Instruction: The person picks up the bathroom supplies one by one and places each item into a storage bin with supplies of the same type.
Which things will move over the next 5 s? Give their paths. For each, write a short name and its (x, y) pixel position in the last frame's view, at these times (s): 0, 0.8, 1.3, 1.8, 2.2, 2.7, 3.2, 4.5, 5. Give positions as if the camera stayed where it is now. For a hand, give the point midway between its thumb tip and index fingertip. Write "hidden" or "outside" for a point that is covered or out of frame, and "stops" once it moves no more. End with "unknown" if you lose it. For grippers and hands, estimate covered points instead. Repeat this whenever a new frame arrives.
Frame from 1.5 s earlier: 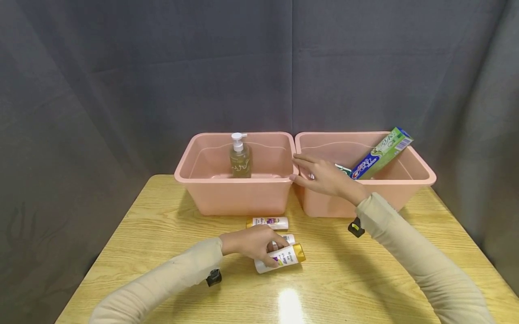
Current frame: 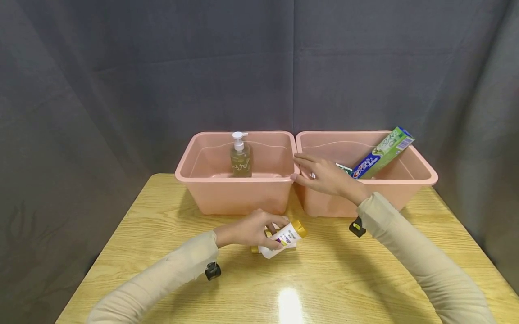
small white shampoo bottle with gold cap: (283, 238) (286, 226) (287, 218) (285, 210) (283, 200) (280, 190) (279, 181) (272, 165) (268, 155)
left hand: (286, 234) (286, 224) (287, 215) (284, 207) (282, 198) (279, 187) (276, 178) (270, 163) (267, 154)

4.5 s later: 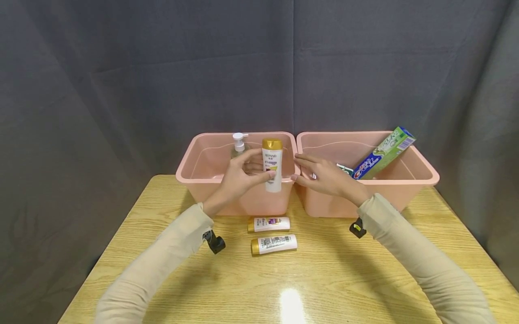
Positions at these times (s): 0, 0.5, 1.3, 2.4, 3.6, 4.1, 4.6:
small white shampoo bottle with gold cap: (272, 166) (268, 155) (257, 148) (253, 150) (253, 154) (267, 175) (267, 175)
left hand: (271, 163) (267, 154) (258, 147) (255, 149) (255, 154) stops

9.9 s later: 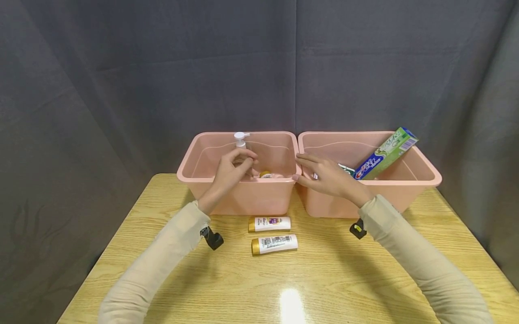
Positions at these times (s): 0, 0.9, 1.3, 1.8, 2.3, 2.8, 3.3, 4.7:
left hand: (256, 158) (261, 167) (262, 171) (267, 180) (271, 187) (270, 191) (271, 197) (271, 221)

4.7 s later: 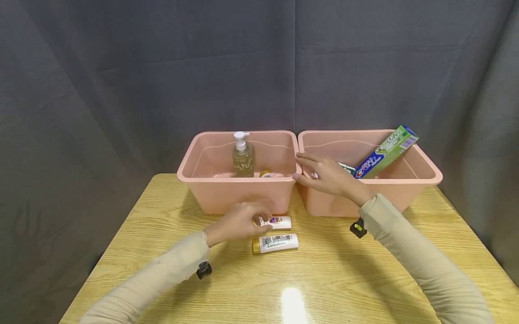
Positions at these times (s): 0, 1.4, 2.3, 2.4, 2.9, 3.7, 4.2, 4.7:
small white shampoo bottle with gold cap: (275, 243) (275, 243) (275, 243) (275, 243) (275, 242) (275, 238) (275, 231) (274, 225)
left hand: (272, 220) (276, 238) (274, 240) (273, 240) (274, 238) (274, 234) (273, 228) (273, 224)

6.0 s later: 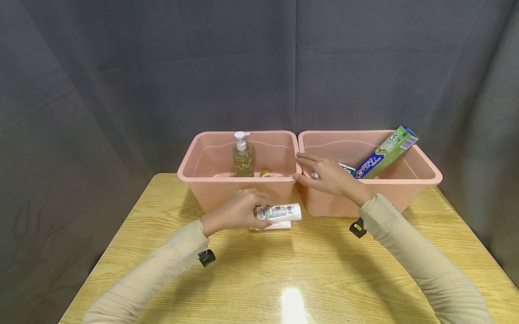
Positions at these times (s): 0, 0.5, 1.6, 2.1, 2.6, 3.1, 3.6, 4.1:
small white shampoo bottle with gold cap: (277, 213) (272, 206) (265, 182) (263, 174) (262, 170) (262, 166) (262, 162) (261, 159)
left hand: (274, 212) (270, 206) (263, 184) (260, 177) (260, 173) (260, 168) (261, 165) (260, 163)

